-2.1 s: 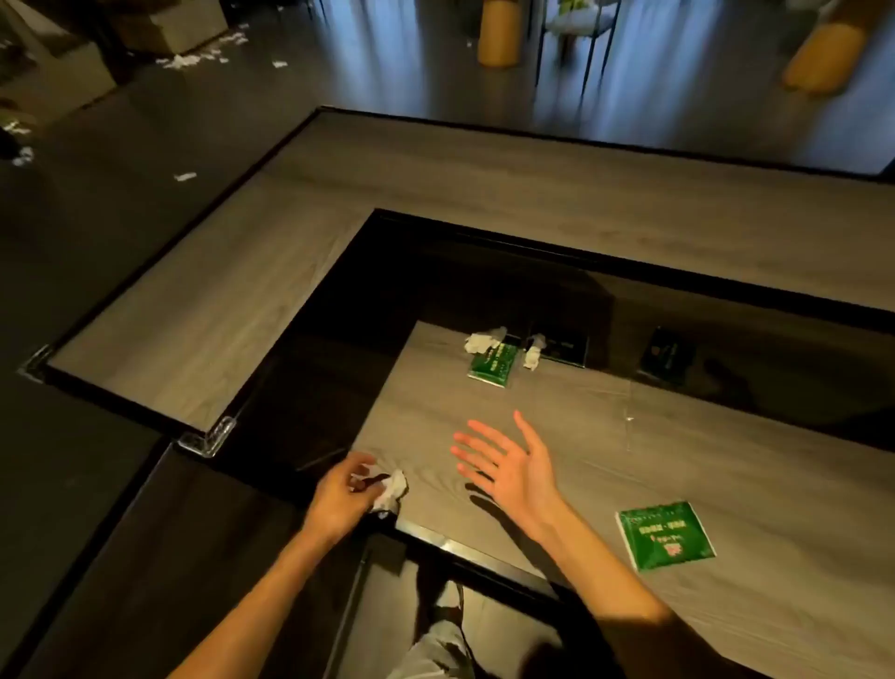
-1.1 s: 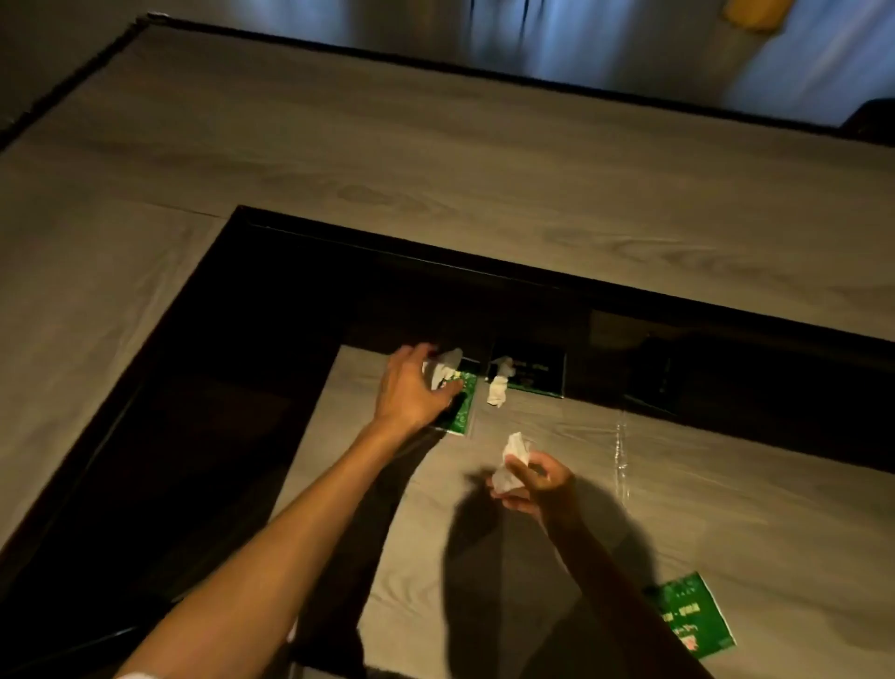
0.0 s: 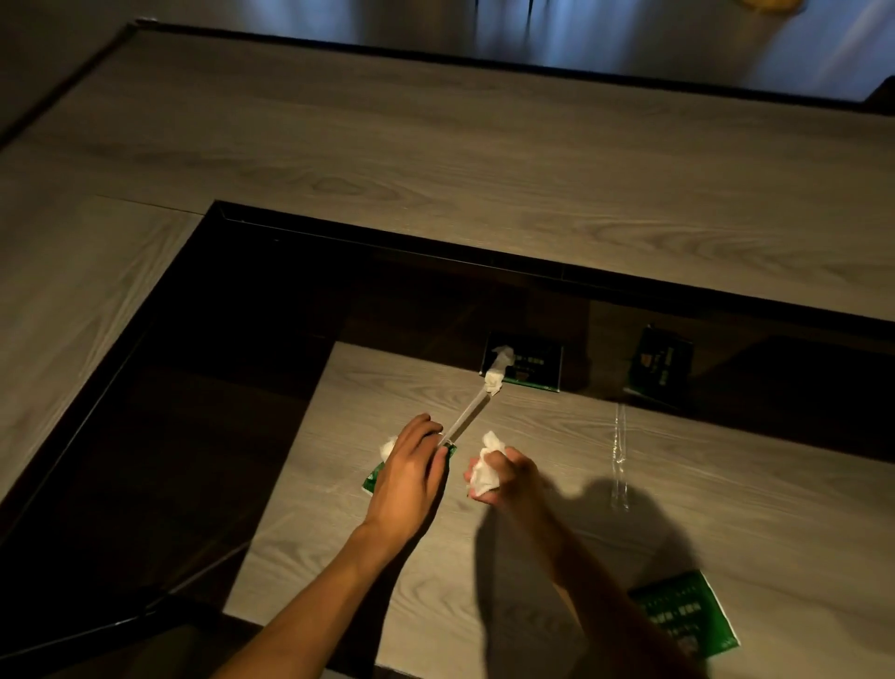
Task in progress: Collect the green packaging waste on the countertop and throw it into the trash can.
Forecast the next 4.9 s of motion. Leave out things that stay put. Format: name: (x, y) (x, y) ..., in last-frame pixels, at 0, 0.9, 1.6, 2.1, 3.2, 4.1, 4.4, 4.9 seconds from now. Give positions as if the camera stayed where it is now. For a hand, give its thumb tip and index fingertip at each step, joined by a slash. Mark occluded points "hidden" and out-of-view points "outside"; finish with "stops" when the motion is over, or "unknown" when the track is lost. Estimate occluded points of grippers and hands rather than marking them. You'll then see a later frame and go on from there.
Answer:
crumpled white tissue: (487, 465) (477, 440) (564, 441) (669, 451) (624, 353) (673, 450) (689, 474) (699, 469)
green packet: (376, 476) (404, 435) (543, 470) (648, 478) (620, 386) (647, 488) (666, 514) (691, 502)
green packet: (526, 363) (526, 363) (526, 363) (530, 360) (627, 435) (637, 391) (650, 431) (636, 421)
green packet: (660, 367) (660, 367) (660, 367) (660, 367) (642, 406) hidden hidden hidden
white tissue scrap: (389, 448) (404, 431) hidden hidden hidden hidden hidden hidden
clear straw wrapper: (467, 417) (485, 480) (584, 411) (709, 447) hidden hidden hidden hidden
left hand: (440, 450)/(445, 438) (397, 449)/(393, 446) (553, 398)/(538, 433) (506, 378)/(501, 369) (619, 442)/(604, 425) (723, 419)/(669, 404) (738, 455)/(697, 452) (684, 471)/(665, 452)
right hand: (476, 454)/(479, 452) (471, 440)/(479, 422) (556, 425)/(553, 419) (667, 453)/(652, 475) (619, 353)/(633, 374) (644, 430)/(646, 410) (680, 468)/(724, 398) (719, 514)/(734, 465)

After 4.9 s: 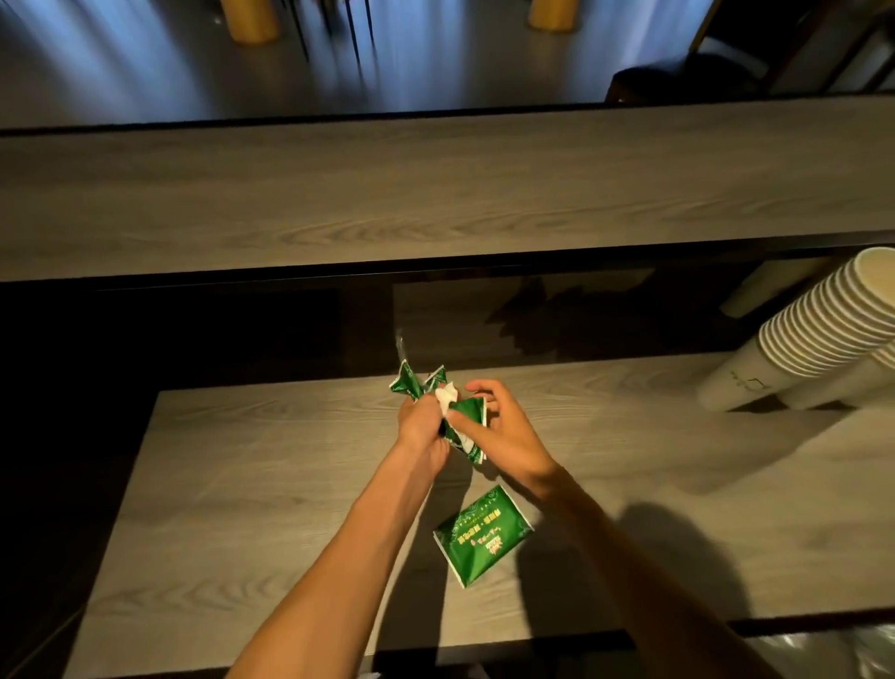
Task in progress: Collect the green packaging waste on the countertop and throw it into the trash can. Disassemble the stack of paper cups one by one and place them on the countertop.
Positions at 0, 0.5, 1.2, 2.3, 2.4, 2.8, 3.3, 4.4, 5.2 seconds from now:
crumpled white tissue: (447, 402) (420, 432) (613, 607) outside outside outside outside outside hidden
green packet: (464, 431) (419, 469) (574, 629) outside outside hidden hidden hidden hidden
green packet: (408, 381) (394, 386) (599, 515) outside outside outside outside outside hidden
green packet with yellow lettering: (482, 535) (465, 552) (666, 596) outside outside outside outside outside hidden
left hand: (447, 408)/(443, 399) (447, 384)/(433, 398) (669, 601)/(630, 573) outside outside outside outside outside outside
right hand: (441, 428)/(456, 389) (465, 555)/(479, 519) (637, 619)/(640, 604) outside outside outside outside outside outside

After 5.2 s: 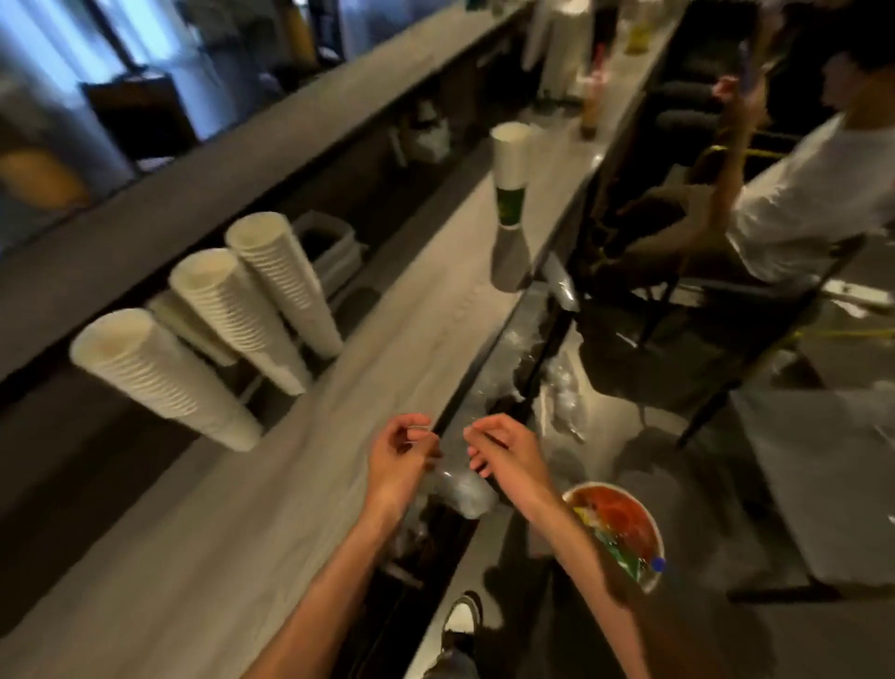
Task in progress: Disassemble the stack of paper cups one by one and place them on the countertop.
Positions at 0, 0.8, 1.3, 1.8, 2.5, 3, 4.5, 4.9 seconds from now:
stack of white paper cups: (165, 381) (177, 378) (50, 389) outside hidden hidden hidden hidden
left hand: (434, 450)/(436, 432) (205, 394)/(144, 380) (87, 404)/(32, 372) outside unknown
right hand: (472, 440)/(475, 442) (207, 429)/(238, 381) (127, 460)/(128, 398) outside unknown

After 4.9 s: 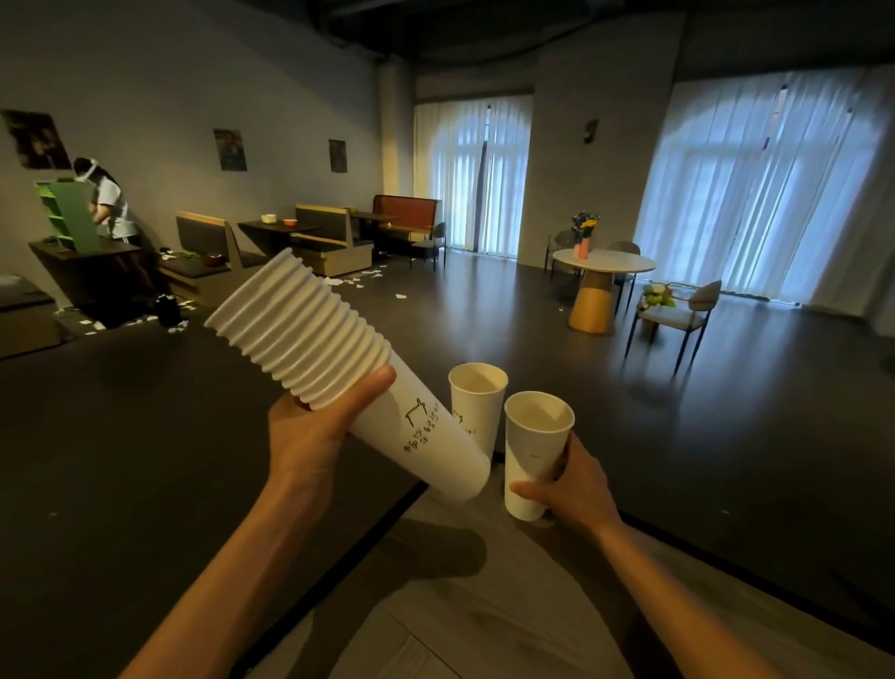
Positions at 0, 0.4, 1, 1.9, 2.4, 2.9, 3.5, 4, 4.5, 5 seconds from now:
stack of white paper cups: (350, 375) (404, 415) (538, 480) (470, 392) (560, 487) (575, 530) (448, 458) (614, 532) (816, 611) (624, 450)
white paper cup: (534, 454) (535, 441) (576, 428) stops
white paper cup: hidden hidden hidden (616, 477) (646, 476) stops
white paper cup: hidden hidden hidden hidden hidden hidden (732, 535) (747, 518) outside outside
left hand: (393, 382)/(353, 348) (440, 429)/(414, 386) (560, 460)/(516, 425) (526, 406)/(472, 362) (595, 467)/(542, 423) (592, 482)/(514, 442) (436, 413)/(409, 413) (600, 466)/(563, 439) (878, 544)/(727, 472) (630, 406)/(581, 407)
right hand: (510, 489)/(545, 433) (511, 482)/(547, 428) (598, 570)/(571, 541) (577, 519)/(612, 466) (646, 535)/(654, 540) (641, 640)/(626, 573) (661, 559)/(702, 507) (689, 586)/(726, 528) outside/(804, 657) (799, 655)/(818, 571)

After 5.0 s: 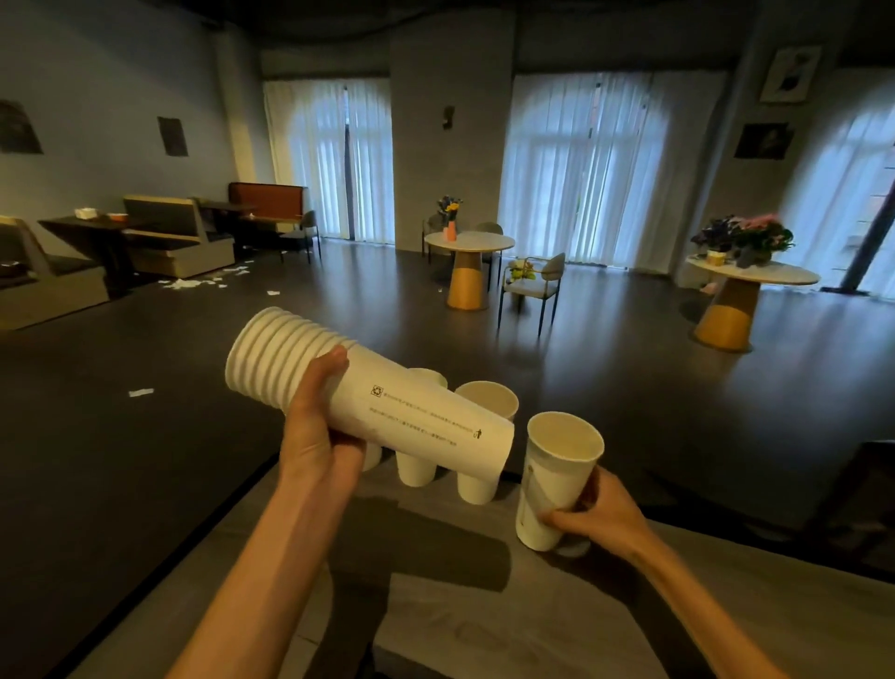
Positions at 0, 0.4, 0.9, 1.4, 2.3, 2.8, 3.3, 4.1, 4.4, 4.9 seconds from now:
stack of white paper cups: (369, 395) (397, 440) (588, 509) (511, 427) (640, 551) (567, 489) (527, 545) outside outside (731, 490)
white paper cup: (555, 479) (553, 454) (567, 437) stops
white paper cup: hidden hidden hidden (677, 552) (642, 463) stops
white paper cup: hidden hidden hidden hidden hidden (773, 655) (720, 509) (833, 525) stops
left hand: (356, 357)/(342, 367) (381, 398)/(361, 390) (590, 457)/(533, 430) (524, 391)/(459, 391) (628, 498)/(575, 468) (601, 476)/(523, 426) (508, 513)/(472, 478) outside/(859, 527) outside/(882, 485) (768, 461)/(644, 445)
right hand: (536, 524)/(556, 462) (527, 499)/(561, 444) (645, 508)/(587, 543) (666, 599)/(668, 524) (710, 534)/(669, 570) outside/(763, 614) (683, 554)/(724, 507) outside outside (862, 659)/(841, 565)

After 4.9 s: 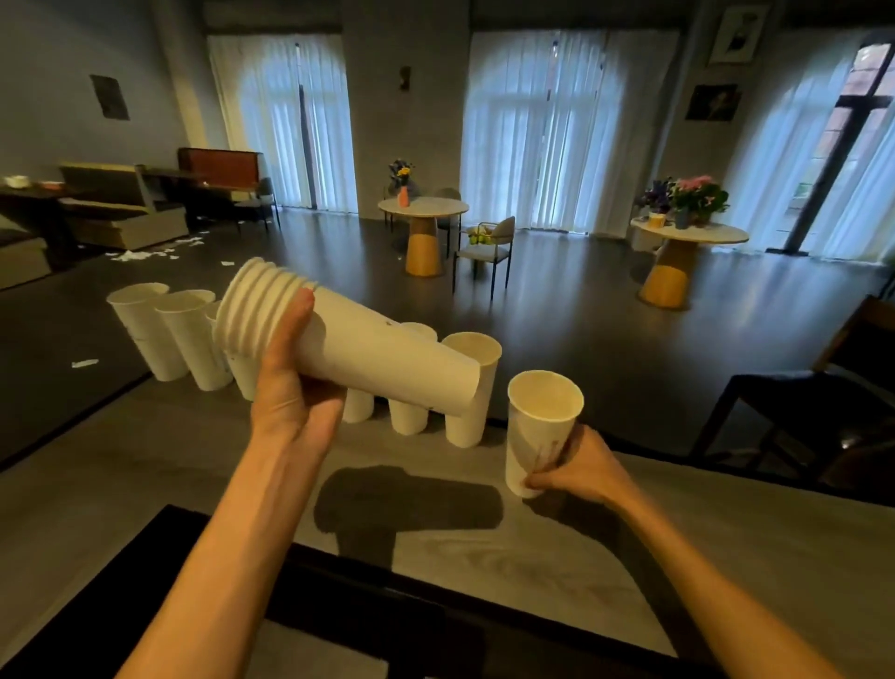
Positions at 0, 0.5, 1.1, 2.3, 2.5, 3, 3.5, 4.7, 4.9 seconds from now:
stack of white paper cups: (345, 340) (425, 423) (549, 431) (610, 431) (678, 458) (595, 384) (563, 408) (792, 419) (734, 377)
white paper cup: (538, 433) (526, 399) (575, 388) (575, 388) (575, 388) (575, 388) (575, 388) (575, 388) hidden
white paper cup: hidden hidden hidden hidden hidden (734, 495) (674, 429) outside outside
white paper cup: hidden hidden hidden hidden hidden hidden hidden (792, 551) (765, 480)
left hand: (314, 303)/(308, 317) (439, 400)/(417, 353) (553, 391)/(510, 356) (614, 395)/(572, 358) (691, 401)/(658, 379) (606, 345)/(558, 318) (577, 367)/(533, 329) (871, 406)/(764, 339) (775, 336)/(677, 299)
right hand: (523, 485)/(538, 427) (506, 445)/(533, 405) (599, 468)/(541, 461) (655, 440)/(620, 478) (736, 469)/(633, 490) (687, 544)/(698, 470) (635, 468)/(669, 419) (791, 618)/(792, 523) (751, 540)/(770, 480)

